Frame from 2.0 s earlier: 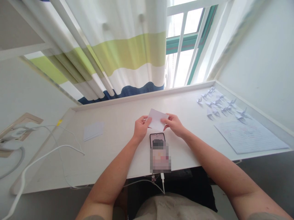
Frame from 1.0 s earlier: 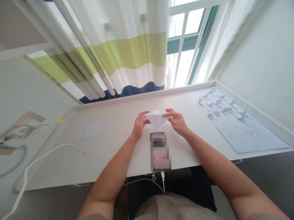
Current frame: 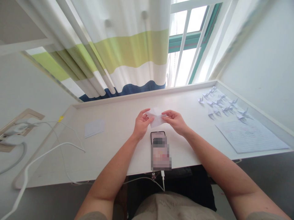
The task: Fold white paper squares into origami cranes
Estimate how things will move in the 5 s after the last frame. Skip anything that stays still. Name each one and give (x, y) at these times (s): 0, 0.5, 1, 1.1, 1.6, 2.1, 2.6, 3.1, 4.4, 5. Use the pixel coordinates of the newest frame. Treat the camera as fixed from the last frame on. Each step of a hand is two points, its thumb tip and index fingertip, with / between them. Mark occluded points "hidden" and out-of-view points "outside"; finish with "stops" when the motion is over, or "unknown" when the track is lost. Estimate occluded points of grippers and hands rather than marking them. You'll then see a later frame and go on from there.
left hand: (154, 117)/(150, 110) (155, 118)/(148, 108) (158, 120)/(155, 113) (158, 120)/(155, 113) (156, 118)/(154, 112) (156, 119)/(156, 115) (156, 118)/(155, 117) (153, 116)/(153, 115) (158, 119)/(156, 120) (157, 119)/(155, 120)

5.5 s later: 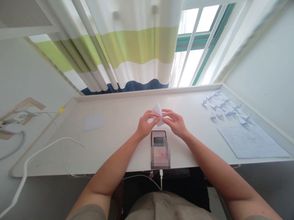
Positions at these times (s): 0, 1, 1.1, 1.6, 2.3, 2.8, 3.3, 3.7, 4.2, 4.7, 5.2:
left hand: (160, 118)/(159, 117) (158, 118)/(159, 118) (159, 119)/(159, 118) (158, 119)/(159, 119) (158, 119)/(158, 120) (158, 117)/(157, 118) (159, 118)/(157, 111) (159, 118)/(158, 112) (157, 116)/(157, 114) (157, 116)/(154, 116) (159, 117)/(156, 118)

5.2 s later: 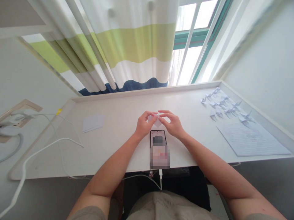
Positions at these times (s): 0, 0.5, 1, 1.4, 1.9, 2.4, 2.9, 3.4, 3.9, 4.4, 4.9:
right hand: (158, 117)/(157, 118) (162, 114)/(160, 116) (160, 115)/(159, 117) (161, 114)/(160, 117) (159, 118)/(160, 118) (159, 118)/(159, 118) (158, 118)/(159, 118) (158, 118)/(159, 118) (160, 116)/(160, 117) (162, 112)/(163, 116) (162, 115)/(162, 110)

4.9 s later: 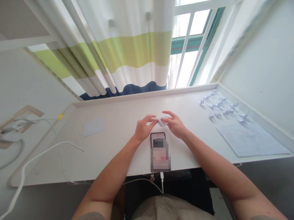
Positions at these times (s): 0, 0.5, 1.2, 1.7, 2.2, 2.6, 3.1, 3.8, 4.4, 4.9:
left hand: (159, 121)/(156, 118) (160, 120)/(160, 121) (157, 119)/(157, 120) (158, 120)/(157, 121) (161, 122)/(159, 123) (163, 123)/(160, 124) (162, 121)/(160, 125) (164, 124)/(159, 130) (162, 119)/(159, 126) (165, 126)/(159, 133)
right hand: (161, 118)/(162, 113) (160, 119)/(161, 115) (157, 122)/(159, 123) (157, 122)/(158, 122) (158, 121)/(159, 119) (160, 119)/(160, 120) (164, 114)/(161, 119) (158, 120)/(158, 122) (161, 114)/(162, 122) (158, 119)/(159, 123)

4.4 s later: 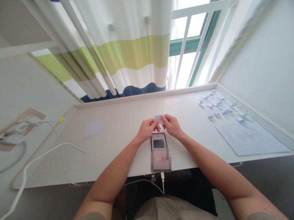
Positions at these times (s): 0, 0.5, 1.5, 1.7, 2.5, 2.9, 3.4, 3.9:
left hand: (161, 120)/(159, 127) (165, 126)/(159, 133) (155, 119)/(150, 126) (155, 123)/(148, 127) (156, 138)/(157, 124) (156, 142)/(157, 122) (155, 130)/(156, 124) (154, 124)/(155, 126)
right hand: (160, 115)/(162, 123) (157, 120)/(159, 123) (155, 124)/(153, 118) (155, 126)/(153, 125) (157, 123)/(157, 125) (157, 124)/(157, 125) (158, 127)/(157, 126) (157, 122)/(157, 124)

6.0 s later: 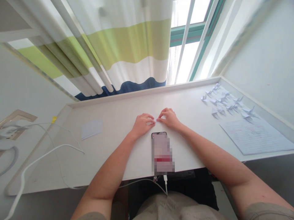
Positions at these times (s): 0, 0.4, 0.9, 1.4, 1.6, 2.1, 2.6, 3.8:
white origami paper square: (155, 120) (155, 121) (154, 120) (154, 119) (154, 121) (153, 114) (155, 113) (158, 118)
left hand: (154, 124)/(155, 125) (154, 124)/(156, 125) (153, 122)/(156, 123) (152, 122)/(154, 121) (151, 122)/(154, 121) (155, 116)/(150, 112) (158, 118)/(153, 117) (161, 118)/(159, 125)
right hand: (157, 119)/(158, 120) (157, 120)/(157, 121) (157, 118)/(156, 120) (157, 119)/(155, 118) (157, 121)/(156, 122) (156, 115)/(157, 117) (157, 114)/(161, 113) (156, 114)/(157, 116)

